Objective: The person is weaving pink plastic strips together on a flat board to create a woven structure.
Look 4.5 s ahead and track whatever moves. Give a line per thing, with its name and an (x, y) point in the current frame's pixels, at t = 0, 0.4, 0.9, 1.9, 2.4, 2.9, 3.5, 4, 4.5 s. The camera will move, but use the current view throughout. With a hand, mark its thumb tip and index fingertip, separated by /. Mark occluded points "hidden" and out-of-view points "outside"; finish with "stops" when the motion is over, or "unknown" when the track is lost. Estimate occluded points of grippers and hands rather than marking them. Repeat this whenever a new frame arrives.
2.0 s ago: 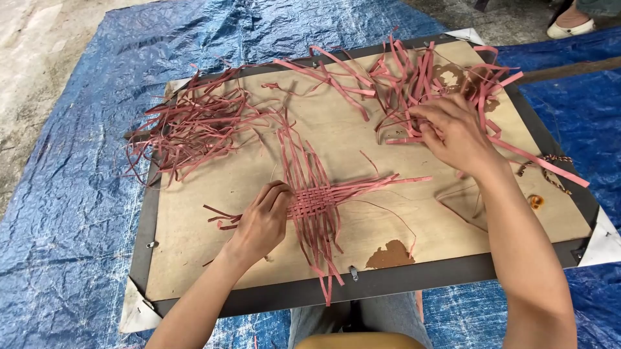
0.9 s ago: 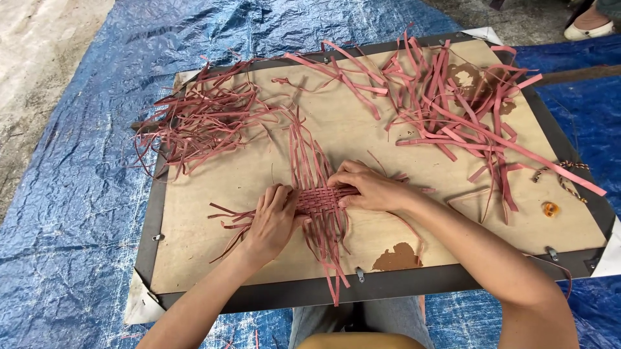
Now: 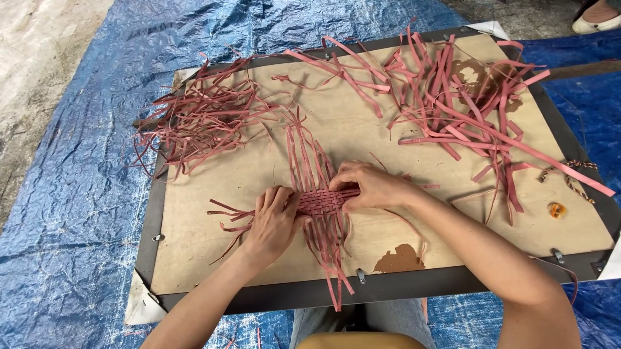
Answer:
left hand: (310, 219)/(299, 196) (309, 217)/(298, 198) (297, 220)/(296, 205) (300, 222)/(296, 208) (307, 217)/(294, 212) (307, 215)/(296, 210) (330, 216)/(326, 198) (329, 220)/(338, 200) (327, 218)/(335, 200)
right hand: (347, 211)/(335, 194) (347, 207)/(334, 194) (343, 208)/(333, 192) (347, 217)/(335, 194) (338, 217)/(334, 194) (333, 209)/(334, 197) (339, 197)/(337, 196) (348, 185)/(338, 183) (347, 208)/(341, 193)

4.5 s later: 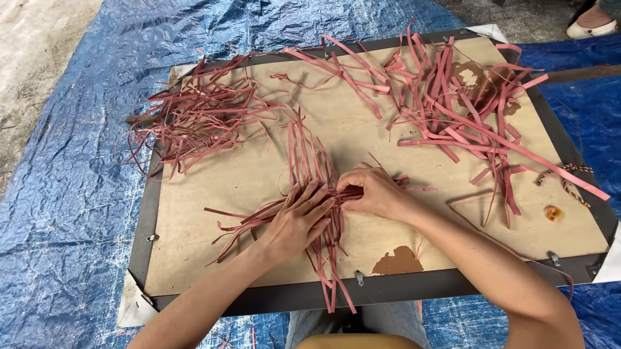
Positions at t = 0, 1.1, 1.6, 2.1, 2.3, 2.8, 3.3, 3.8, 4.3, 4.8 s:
left hand: (327, 219)/(335, 200) (325, 220)/(333, 210) (325, 221)/(334, 211) (326, 222)/(334, 212) (326, 221)/(334, 212) (325, 223)/(333, 213) (324, 223)/(334, 211) (322, 226)/(333, 214) (323, 226)/(338, 212) (315, 228)/(352, 217)
right hand: (346, 209)/(341, 194) (335, 177)/(333, 172) (337, 184)/(333, 179) (335, 181)/(332, 170) (335, 182)/(333, 174) (338, 181)/(334, 171) (338, 182)/(330, 165) (338, 178)/(327, 172) (339, 182)/(326, 173) (340, 185)/(329, 166)

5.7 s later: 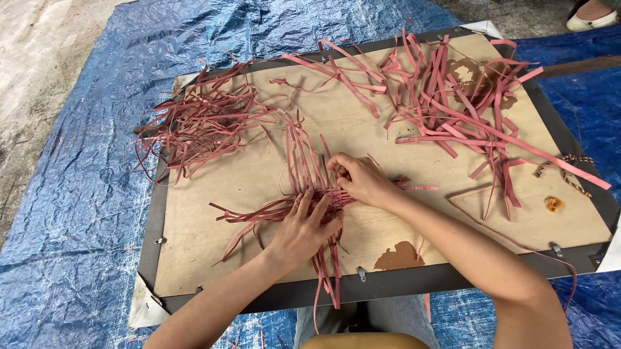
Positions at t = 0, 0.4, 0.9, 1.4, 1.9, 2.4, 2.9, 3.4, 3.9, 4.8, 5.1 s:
woven pink strip piece: (320, 200) (320, 200) (318, 200) (326, 166) (308, 187) (301, 187) (298, 188) (294, 188) (296, 188) (287, 184) (288, 186)
left hand: (324, 221)/(338, 220) (320, 222)/(340, 221) (320, 220)/(339, 216) (300, 199)/(306, 199) (313, 185)/(331, 188) (308, 176)/(310, 199) (309, 179)/(319, 194) (319, 194)/(319, 195) (321, 195)/(322, 199) (311, 191)/(307, 185) (312, 190)/(309, 182)
right hand: (340, 183)/(331, 170) (338, 185)/(329, 175) (341, 187)/(331, 168) (360, 157)/(356, 131) (334, 187)/(331, 173) (332, 191)/(328, 173) (328, 195)/(327, 178) (323, 198)/(321, 178) (322, 188)/(320, 181) (313, 200)/(315, 187) (313, 199)/(317, 187)

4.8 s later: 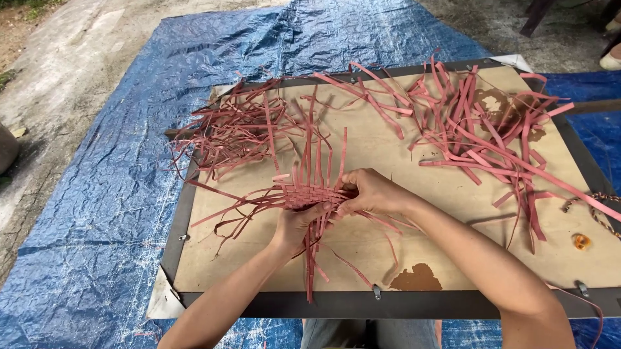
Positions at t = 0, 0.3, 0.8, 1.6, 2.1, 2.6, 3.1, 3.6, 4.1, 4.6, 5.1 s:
woven pink strip piece: (310, 196) (312, 197) (311, 198) (311, 198) (309, 196) (317, 196) (322, 204) (315, 195) stops
left hand: (333, 204)/(329, 198) (334, 204)/(331, 196) (335, 208)/(331, 201) (332, 210)/(328, 198) (334, 212)/(324, 191) (289, 180)/(296, 174) (304, 190)/(298, 198) (332, 200)/(326, 186) (331, 204)/(320, 185) (329, 205)/(331, 202) (332, 208)/(332, 205)
right hand: (335, 213)/(338, 201) (335, 212)/(339, 202) (333, 196)/(337, 198) (343, 200)/(336, 198) (336, 205)/(340, 200) (341, 212)/(341, 199) (342, 214)/(341, 205) (338, 194)/(335, 191) (332, 222)/(330, 197) (340, 209)/(339, 205) (340, 212)/(347, 213)

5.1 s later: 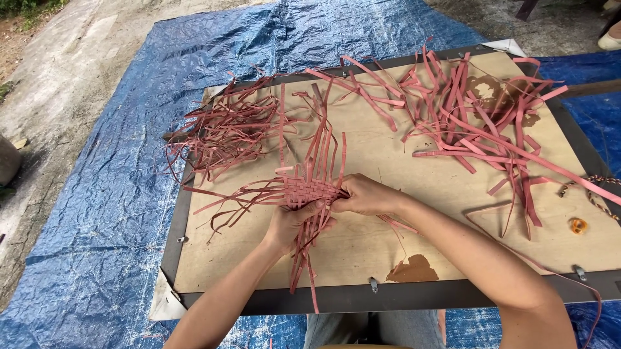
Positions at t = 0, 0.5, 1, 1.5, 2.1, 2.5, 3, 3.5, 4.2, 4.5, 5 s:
woven pink strip piece: (309, 192) (311, 194) (318, 188) (319, 191) (334, 200) (334, 199) stops
left hand: (325, 203)/(325, 200) (329, 207)/(328, 200) (318, 192)/(307, 208) (315, 190)/(305, 207) (313, 205)/(319, 189) (322, 216)/(315, 198) (313, 217)/(309, 208) (311, 209)/(310, 205) (311, 210)/(306, 211) (313, 212)/(307, 211) (315, 209)/(308, 192)
right hand: (332, 207)/(339, 207) (322, 186)/(326, 185) (330, 184)/(332, 182) (322, 186)/(327, 184) (358, 196)/(368, 192) (366, 202)/(370, 207) (355, 212)/(360, 210) (355, 206)/(364, 209) (353, 206)/(361, 209) (362, 204)/(359, 198) (358, 204)/(358, 201)

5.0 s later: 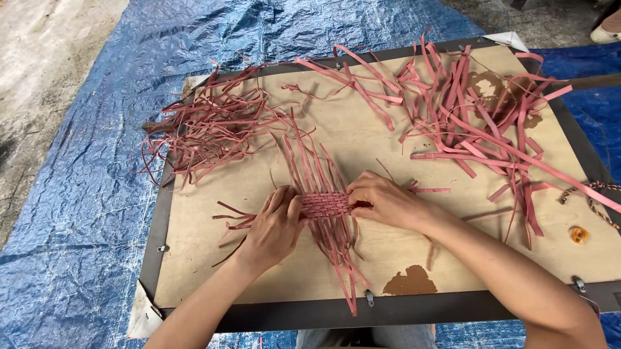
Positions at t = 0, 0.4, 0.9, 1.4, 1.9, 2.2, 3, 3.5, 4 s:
left hand: (307, 218)/(300, 201) (309, 219)/(304, 200) (323, 224)/(333, 196) (339, 235)/(339, 201) (340, 237)/(346, 205) (340, 238)/(348, 208) (339, 237)/(347, 210) (339, 237)/(345, 215) (340, 239)/(344, 217)
right hand: (353, 213)/(353, 209) (353, 213)/(353, 206) (352, 216)/(346, 188) (354, 219)/(340, 163) (355, 215)/(337, 173) (356, 211)/(340, 183) (358, 227)/(363, 222) (362, 235)/(353, 234) (366, 238)/(365, 233)

